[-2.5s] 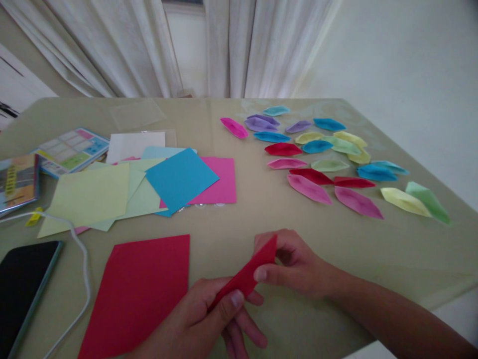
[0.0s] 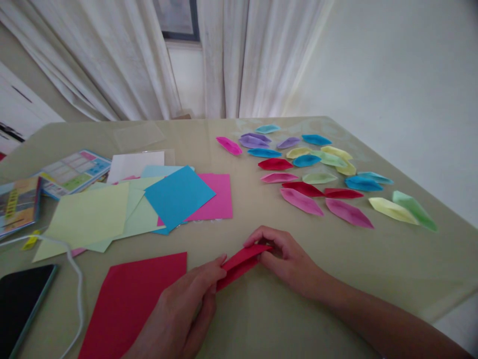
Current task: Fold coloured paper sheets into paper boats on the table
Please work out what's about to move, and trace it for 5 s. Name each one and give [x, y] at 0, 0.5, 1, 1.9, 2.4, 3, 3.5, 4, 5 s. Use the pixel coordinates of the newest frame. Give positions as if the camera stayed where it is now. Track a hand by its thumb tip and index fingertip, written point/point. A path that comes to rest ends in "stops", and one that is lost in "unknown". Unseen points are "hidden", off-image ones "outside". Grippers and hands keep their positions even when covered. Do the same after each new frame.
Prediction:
red paper boat: [241, 263] [238, 290] [237, 323] [234, 313] [228, 268] [237, 215] [296, 142] [321, 132] [397, 160]
left hand: [213, 289]/[229, 272] [213, 303]/[218, 289] unknown
right hand: [254, 256]/[246, 250] [261, 264]/[251, 264] [293, 327]/[286, 312] [268, 338]/[261, 326] [255, 291]/[249, 287] [261, 235]/[250, 230] [303, 158]/[300, 158] [332, 156]/[324, 143] [390, 164]/[395, 157]

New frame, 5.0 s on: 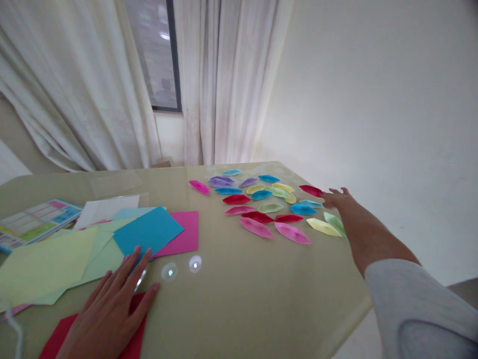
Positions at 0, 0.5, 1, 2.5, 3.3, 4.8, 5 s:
bright pink paper sheet: [184, 232] [184, 232] [184, 232] [179, 227] [173, 235] [185, 279] [186, 281]
left hand: [151, 290]/[149, 253] [151, 283]/[150, 250] [141, 256]/[124, 228] [151, 239]/[150, 222] [154, 257]/[152, 231] [165, 331]/[168, 284] [152, 315]/[172, 300]

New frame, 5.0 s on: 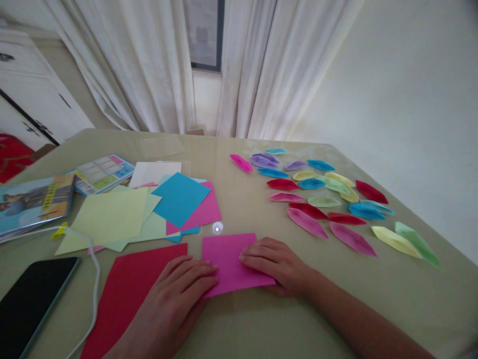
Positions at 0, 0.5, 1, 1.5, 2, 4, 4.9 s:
bright pink paper sheet: [232, 263] [235, 280] [232, 279] [232, 279] [231, 280] [234, 280] [234, 276]
left hand: [203, 288]/[221, 279] [213, 290]/[221, 271] [187, 315]/[216, 293] [183, 320]/[215, 294] [188, 321]/[214, 294] unknown
right hand: [254, 287]/[240, 265] [251, 277]/[259, 282] [246, 266]/[253, 271] [246, 263]/[250, 269] [245, 263]/[249, 268] [254, 259]/[263, 271] [257, 261]/[263, 266]

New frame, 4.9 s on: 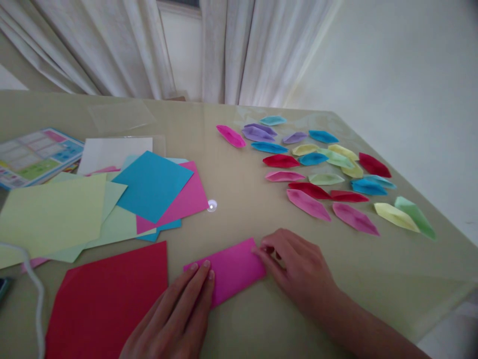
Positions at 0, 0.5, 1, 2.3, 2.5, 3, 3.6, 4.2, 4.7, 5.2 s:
bright pink paper sheet: [226, 271] [225, 272] [224, 274] [223, 275] [223, 277] [223, 276] [232, 254] [223, 279] [220, 303] [213, 271]
left hand: [188, 313]/[214, 282] [186, 312]/[213, 284] [186, 308]/[216, 279] [191, 312]/[213, 288] [187, 313]/[211, 290] [189, 316]/[209, 286] [170, 303]/[177, 278] [203, 303]/[208, 303] [220, 329]/[223, 334] [183, 286]/[173, 266]
right hand: [253, 255]/[259, 260] [219, 353]/[224, 305] [246, 323]/[256, 294] [241, 294]/[238, 295] [238, 301]/[233, 299] [248, 295]/[245, 297] [267, 266]/[262, 272] [250, 291]/[253, 292] outside/[227, 298] [245, 284]/[239, 253]

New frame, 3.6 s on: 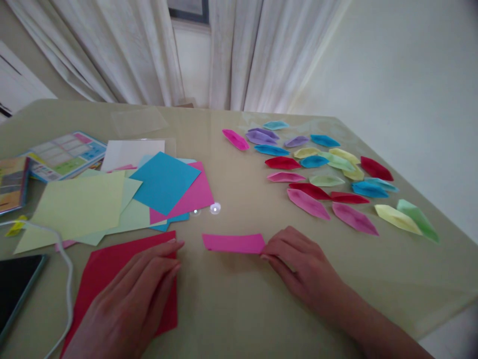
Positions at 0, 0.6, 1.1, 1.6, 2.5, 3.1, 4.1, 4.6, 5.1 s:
bright pink paper sheet: [235, 244] [226, 265] [223, 285] [217, 259] [220, 247] [223, 253] stops
left hand: [179, 283]/[185, 264] [208, 283]/[212, 286] [223, 307]/[225, 313] [191, 270]/[181, 253] [202, 285]/[212, 268] [188, 305]/[216, 278] [203, 319]/[220, 288] [201, 317]/[222, 288] [209, 312]/[227, 284]
right hand: [266, 255]/[262, 262] [250, 275]/[254, 278] outside/[230, 279] [246, 272]/[241, 245] [247, 288]/[243, 268] [249, 261]/[250, 261] [248, 260]/[250, 262] [249, 258]/[250, 261] [251, 255]/[257, 257]

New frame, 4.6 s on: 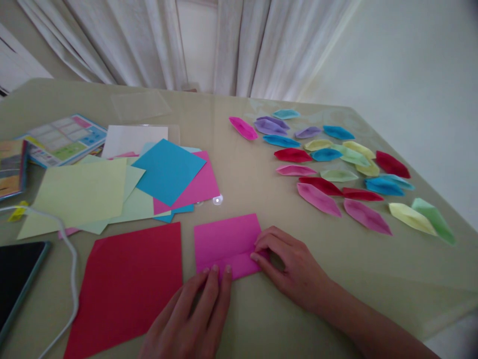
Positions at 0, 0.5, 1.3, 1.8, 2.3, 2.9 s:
bright pink paper sheet: [228, 247] [229, 247] [230, 247] [224, 262] [235, 267] [237, 267]
left hand: [206, 308]/[228, 281] [214, 303]/[232, 278] [234, 317]/[237, 279] [195, 320]/[207, 296] [219, 298]/[233, 272] [220, 298]/[234, 287]
right hand: [255, 253]/[257, 256] [258, 249]/[264, 252] [247, 337]/[245, 278] [261, 303]/[255, 274] [243, 254]/[234, 234] [249, 296]/[240, 250]

